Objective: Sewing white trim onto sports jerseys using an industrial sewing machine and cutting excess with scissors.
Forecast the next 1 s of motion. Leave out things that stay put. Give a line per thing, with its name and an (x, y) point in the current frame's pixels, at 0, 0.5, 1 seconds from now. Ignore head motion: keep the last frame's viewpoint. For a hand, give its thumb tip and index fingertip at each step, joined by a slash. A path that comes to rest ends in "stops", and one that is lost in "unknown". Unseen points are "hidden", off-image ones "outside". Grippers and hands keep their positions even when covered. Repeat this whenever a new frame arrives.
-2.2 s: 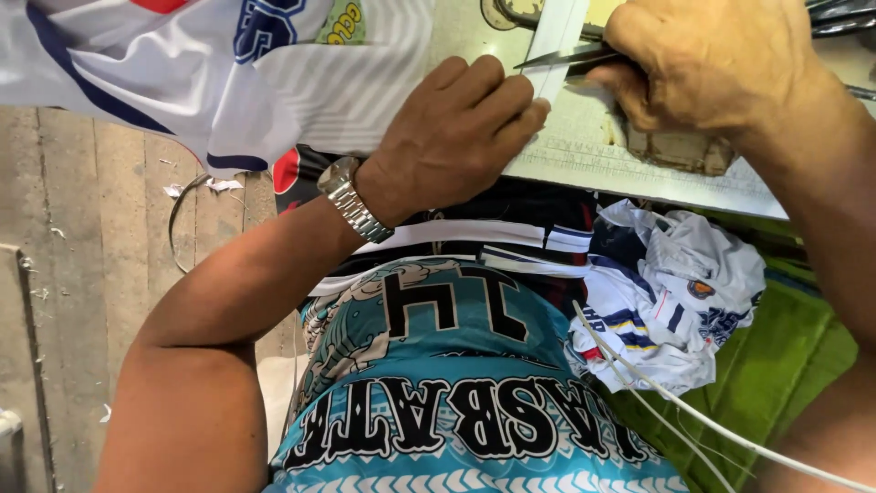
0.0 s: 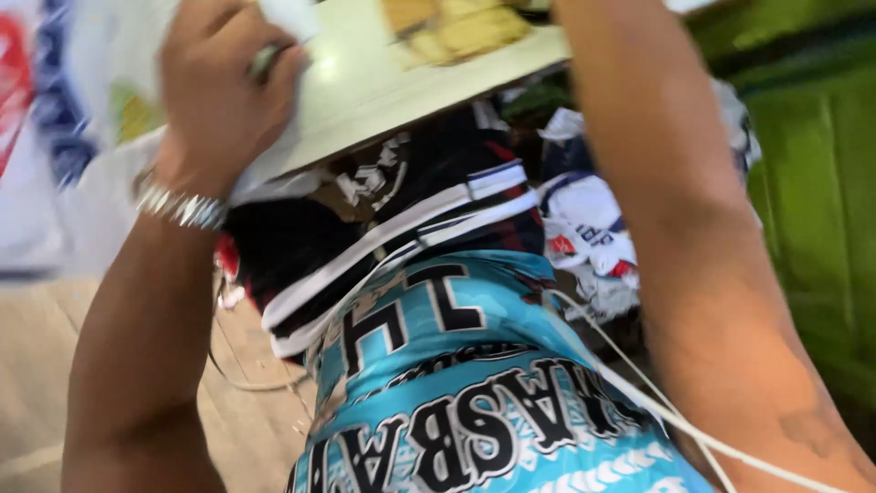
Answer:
white jersey with red logo: (75, 130) (15, 206) outside
left hand: (297, 42)/(284, 51) (296, 38)/(281, 59) (283, 19)/(262, 29)

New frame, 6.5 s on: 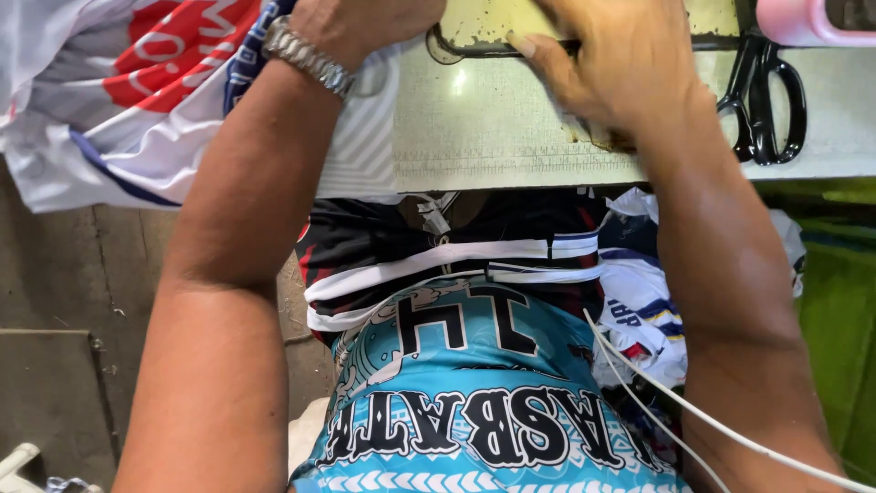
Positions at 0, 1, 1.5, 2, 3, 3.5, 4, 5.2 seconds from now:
white jersey with red logo: (144, 96) (207, 128) (233, 142) (323, 173) (253, 101) stops
long white trim strip: (445, 255) (445, 255) (445, 255) (445, 255) (459, 266) (469, 273) (451, 269) (383, 246)
right hand: (511, 45)/(547, 25) (453, 244)/(452, 209) (647, 96)/(697, 48) (392, 221)/(386, 159) (538, 298)/(536, 286) (554, 278)/(559, 266) (565, 259)/(562, 267) (623, 274)/(625, 268)

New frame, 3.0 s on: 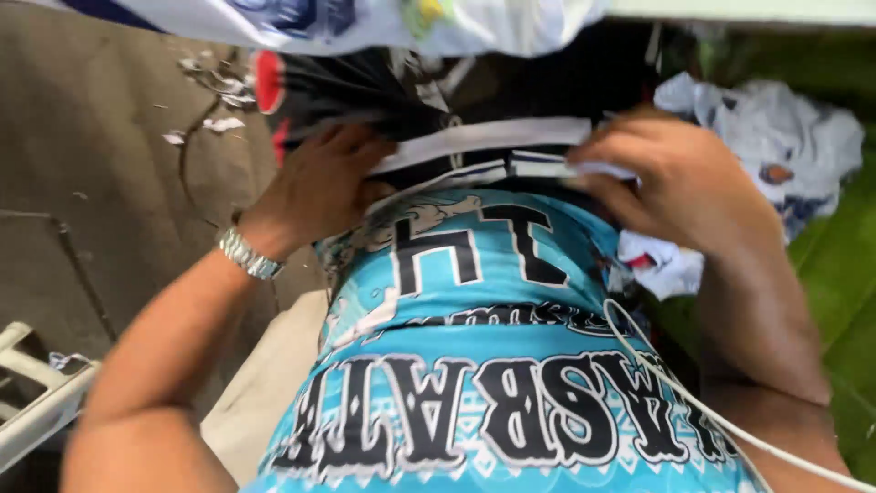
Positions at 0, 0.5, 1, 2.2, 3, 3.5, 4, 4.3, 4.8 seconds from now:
long white trim strip: (472, 138) (480, 155) (460, 145) (371, 101) (488, 177) (430, 137) (327, 93) (466, 101) (441, 194)
white trim strip with navy stripe: (458, 175) (458, 175) (458, 175) (458, 175) (458, 175) (458, 175) (458, 175) (424, 155) (395, 152)
left hand: (391, 187)/(396, 146) (381, 146)/(383, 125) (289, 172)/(297, 184) outside (434, 204)/(442, 171) (185, 217)/(168, 178) outside (376, 131)/(394, 107) (383, 190)/(400, 188)
right hand: (574, 182)/(573, 167) (582, 167)/(590, 151) (607, 138)/(599, 150) (682, 159)/(689, 149) (580, 166)/(575, 163) (777, 107)/(751, 122) (714, 152)/(722, 131) (524, 193)/(525, 148) (496, 204)/(513, 203)

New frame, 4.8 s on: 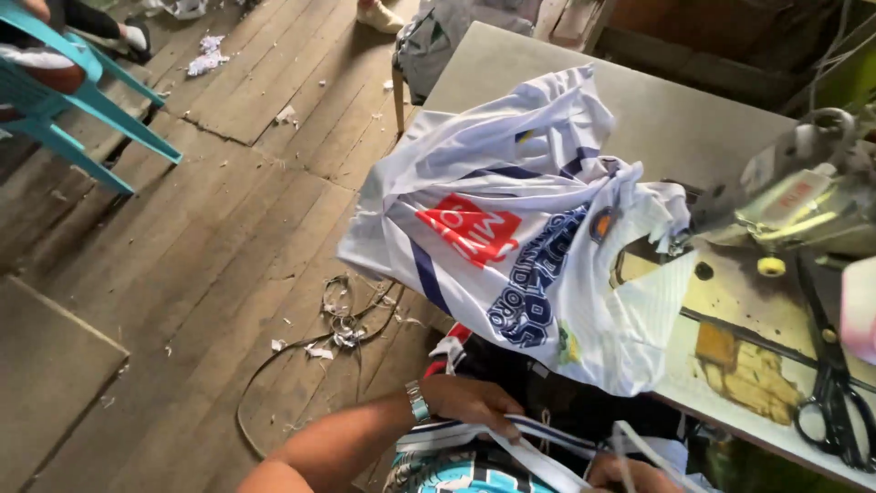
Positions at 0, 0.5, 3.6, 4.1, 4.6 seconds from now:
black scissors: (829, 377) (829, 377) (829, 377) (829, 377) (820, 418)
long white trim strip: (541, 463) (522, 447) (602, 284) (644, 377) (663, 370)
left hand: (518, 435)/(516, 444) (432, 410)/(430, 408) unknown
right hand: (579, 492)/outside outside/(656, 489) (586, 337)/(571, 338) (664, 451)/(663, 432) (814, 420)/(836, 412)

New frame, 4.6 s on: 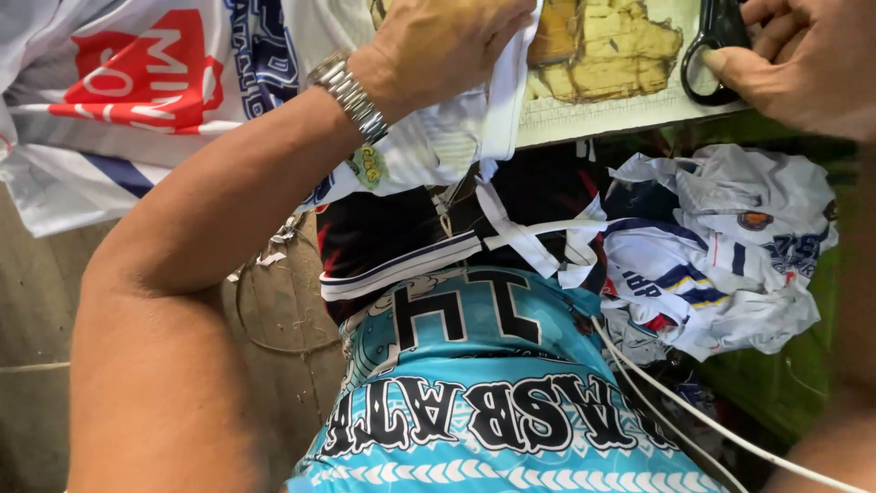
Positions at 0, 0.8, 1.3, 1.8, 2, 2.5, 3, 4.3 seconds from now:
black scissors: (720, 44) (592, 194) (591, 190) (587, 202) (636, 182) outside (751, 18) (751, 18)
long white trim strip: (504, 116) (509, 104) (517, 104) (509, 115) (505, 119) (461, 199) (457, 220) (399, 274)
left hand: (518, 13)/(498, 30) (523, 116)/(492, 96) (515, 124)/(503, 103) (516, 125)/(502, 106) (515, 127)/(491, 115) (486, 100)/(486, 97) (469, 127)/(492, 93) (344, 213)/(341, 195)
right hand: (715, 49)/(741, 21) (654, 298)/(622, 297) (607, 291)/(606, 285) (612, 307)/(613, 303) (704, 300)/(670, 297) (723, 6)/outside (569, 136)/(551, 107) (692, 111)/(670, 104)

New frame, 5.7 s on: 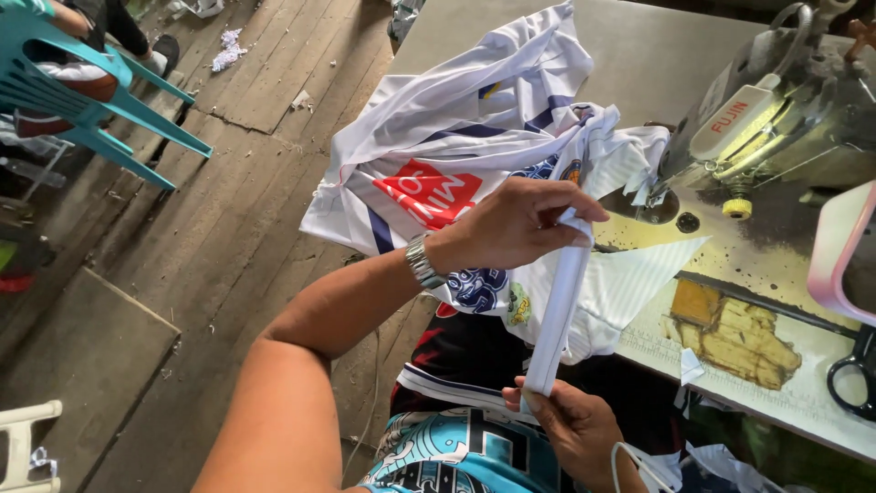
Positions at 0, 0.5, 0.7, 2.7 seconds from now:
white jersey with red logo: (479, 171) (479, 171) (479, 171) (497, 194)
long white trim strip: (557, 315) (614, 320) (615, 321) (647, 310)
left hand: (587, 241)/(601, 221) (670, 254)/(682, 250) (675, 256)/(674, 266) (670, 258)/(674, 248)
right hand: (529, 398)/(517, 379) (547, 397)/(535, 379) (547, 395)/(533, 378) (654, 286)/(678, 258)

